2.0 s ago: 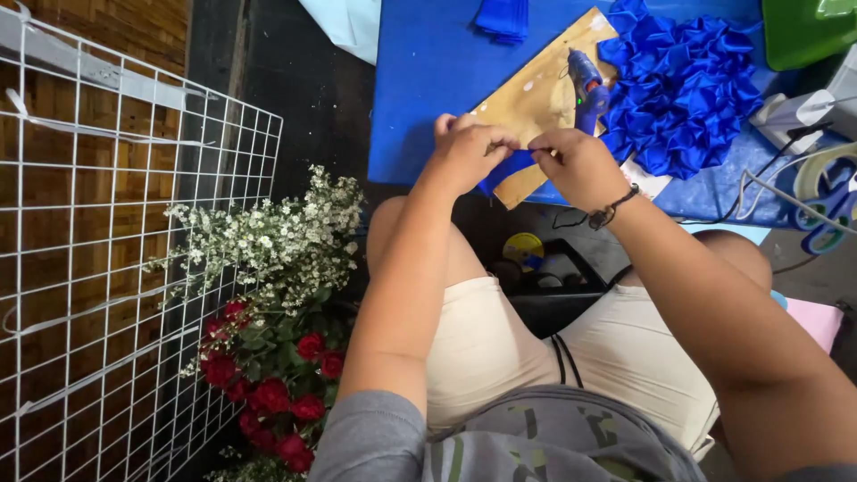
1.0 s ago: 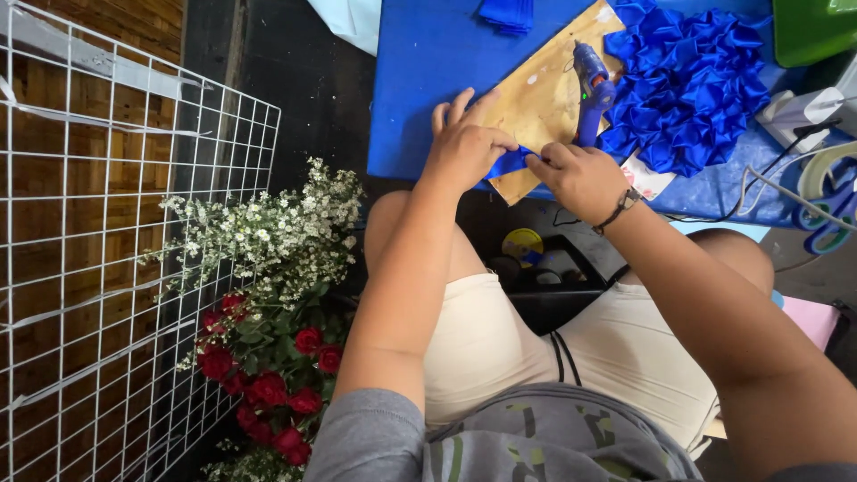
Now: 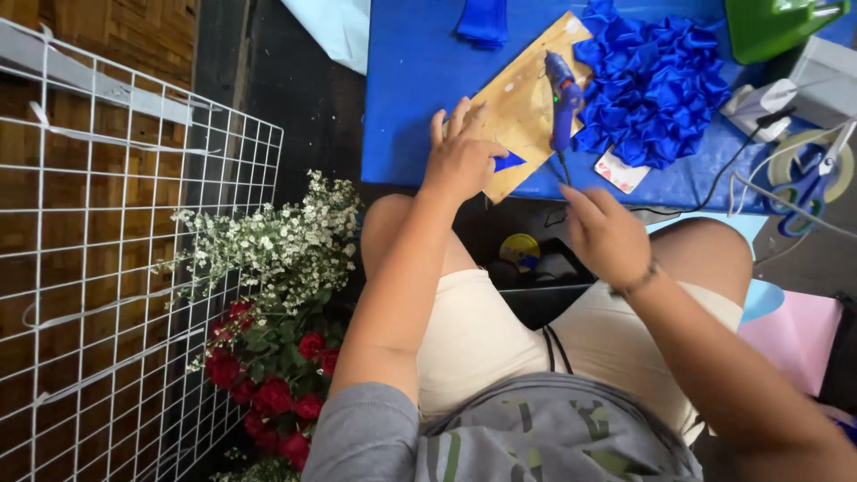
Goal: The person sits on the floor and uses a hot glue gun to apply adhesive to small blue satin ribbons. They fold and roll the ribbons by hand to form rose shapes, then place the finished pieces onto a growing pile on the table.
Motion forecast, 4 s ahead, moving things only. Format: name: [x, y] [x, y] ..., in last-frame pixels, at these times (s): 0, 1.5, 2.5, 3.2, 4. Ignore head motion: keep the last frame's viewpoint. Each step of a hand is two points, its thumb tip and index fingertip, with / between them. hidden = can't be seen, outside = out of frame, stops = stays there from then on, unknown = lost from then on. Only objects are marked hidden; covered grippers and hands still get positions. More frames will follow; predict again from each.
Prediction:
blue satin ribbon piece: [506, 161] [619, 230] [636, 203] [642, 189] [651, 183]
left hand: [490, 161]/[507, 159] [615, 229]/[582, 148] [641, 214]/[609, 132] [656, 228]/[592, 123] [654, 224]/[591, 114]
right hand: [574, 212]/[564, 188] [653, 267]/[650, 261] [653, 229]/[661, 208] [657, 230]/[668, 226] [655, 225]/[661, 226]

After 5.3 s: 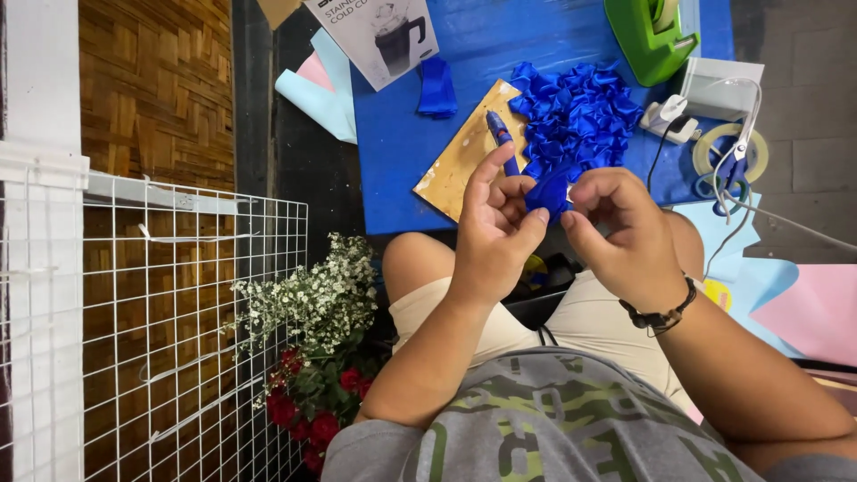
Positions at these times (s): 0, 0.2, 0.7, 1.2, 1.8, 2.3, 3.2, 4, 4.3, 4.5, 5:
left hand: [545, 215]/[505, 143] [545, 215]/[504, 143] [551, 218]/[509, 141] [554, 221]/[520, 148] [552, 224]/[531, 151] [566, 229]/[547, 166] [547, 226]/[538, 163] [560, 218]/[534, 158] [556, 215]/[532, 160] stops
right hand: [567, 210]/[578, 199] [566, 210]/[571, 205] [561, 217]/[565, 207] [577, 212]/[582, 210] [596, 204]/[590, 160] [595, 191]/[589, 194] [598, 198]/[579, 169] [579, 198]/[574, 197] [587, 200]/[567, 177] [575, 204]/[570, 198] [578, 199]/[569, 200]

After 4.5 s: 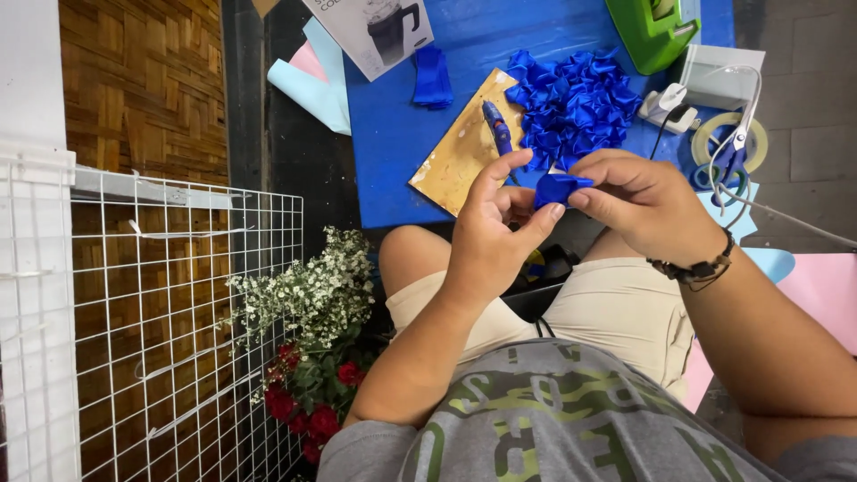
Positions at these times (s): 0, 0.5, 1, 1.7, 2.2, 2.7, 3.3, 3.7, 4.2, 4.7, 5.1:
blue satin ribbon piece: [558, 190] [560, 189] [560, 192] [564, 191] [563, 199] [566, 200] [560, 200] [558, 208] [544, 226] [552, 229] hidden
left hand: [558, 210]/[531, 156] [556, 208]/[527, 155] [560, 212]/[527, 156] [570, 221]/[533, 156] [558, 219]/[537, 167] [557, 219]/[542, 174] [550, 219]/[534, 175] [549, 228]/[531, 173] [538, 237]/[529, 194] [453, 262]/[443, 235] [446, 269]/[433, 244]
right hand: [575, 198]/[570, 192] [578, 192]/[568, 194] [575, 193]/[569, 199] [583, 186]/[578, 197] [581, 203]/[576, 212] [586, 205]/[578, 212] [591, 198]/[573, 204] [576, 213]/[574, 219] [556, 235]/[554, 224] [564, 235]/[563, 224] [573, 208]/[570, 197]

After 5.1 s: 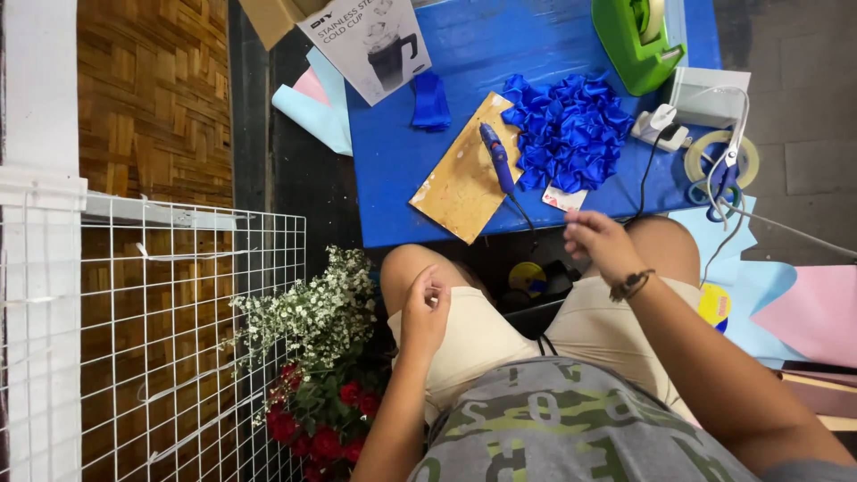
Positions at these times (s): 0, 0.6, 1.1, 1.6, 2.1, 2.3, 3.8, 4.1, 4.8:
left hand: [446, 290]/[433, 266] [407, 309]/[404, 292] [365, 352]/[367, 337] [342, 358]/[344, 344] [352, 350]/[352, 337] [351, 351]/[350, 336] [413, 183]/[415, 168] [416, 150]/[421, 115] [415, 131]/[433, 111]
right hand: [570, 228]/[567, 217] [574, 261]/[568, 250] [581, 261]/[573, 252] [634, 273]/[625, 264] [666, 321]/[651, 305] [680, 312]/[650, 302] [644, 300]/[624, 312] [643, 298]/[625, 311] [646, 293]/[624, 312]

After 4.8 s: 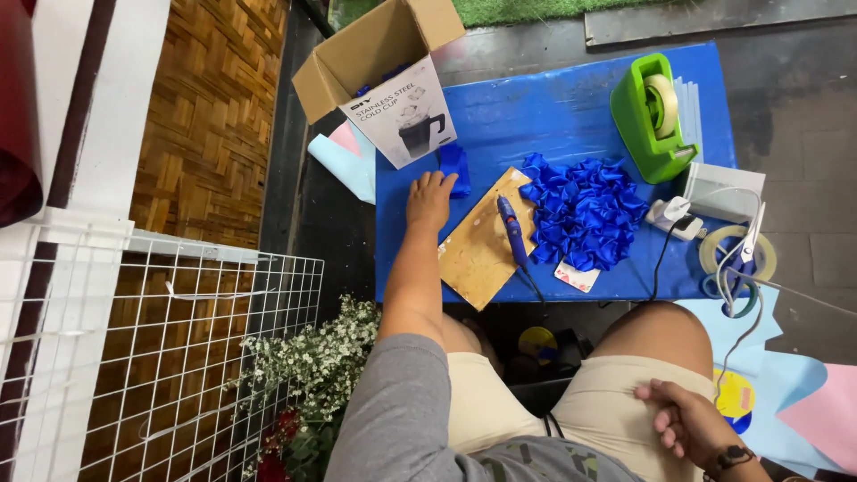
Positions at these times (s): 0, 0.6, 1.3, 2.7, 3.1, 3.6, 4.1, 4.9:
blue satin ribbon piece: [454, 170] [452, 174] [471, 255] [481, 262] stops
blue hot glue gun: [512, 226] [512, 226] [512, 226] [510, 248] [511, 250] [511, 254] [516, 262] [519, 277]
left hand: [437, 193]/[455, 176] [449, 202]/[457, 196] [475, 271]/[474, 255] [484, 277]/[485, 262] stops
right hand: [656, 378]/[633, 395] [659, 375]/[637, 396] [643, 367]/[645, 398] [504, 266]/[521, 263] [507, 267]/[525, 262] [501, 272]/[526, 267] [510, 281]/[533, 276] [516, 292]/[535, 289]

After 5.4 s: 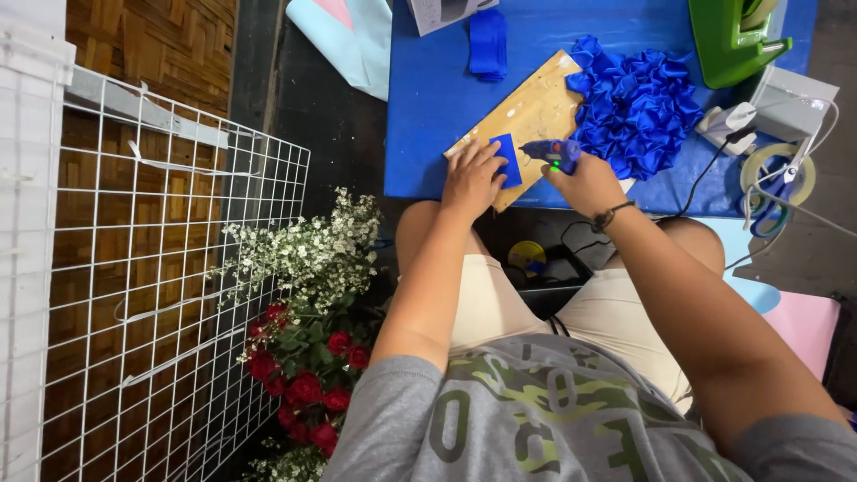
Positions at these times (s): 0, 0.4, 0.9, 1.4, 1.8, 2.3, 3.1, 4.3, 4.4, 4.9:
blue hot glue gun: [557, 153] [546, 151] [546, 153] [573, 127] [563, 110] stops
left hand: [504, 178]/[505, 162] [503, 179]/[505, 162] [503, 179]/[505, 162] [501, 165]/[500, 140] [498, 153]/[498, 145] [497, 142]/[508, 137] [492, 168]/[498, 163] [495, 166]/[513, 166] [496, 166]/[513, 168] [483, 161]/[507, 167]
right hand: [541, 174]/[559, 175] [532, 174]/[554, 175] [530, 175]/[552, 176] [557, 153]/[569, 164] [546, 139]/[557, 128] [582, 129]/[574, 101] [528, 168]/[522, 162] [531, 182]/[521, 176] [531, 181]/[521, 176] [542, 184]/[533, 178]

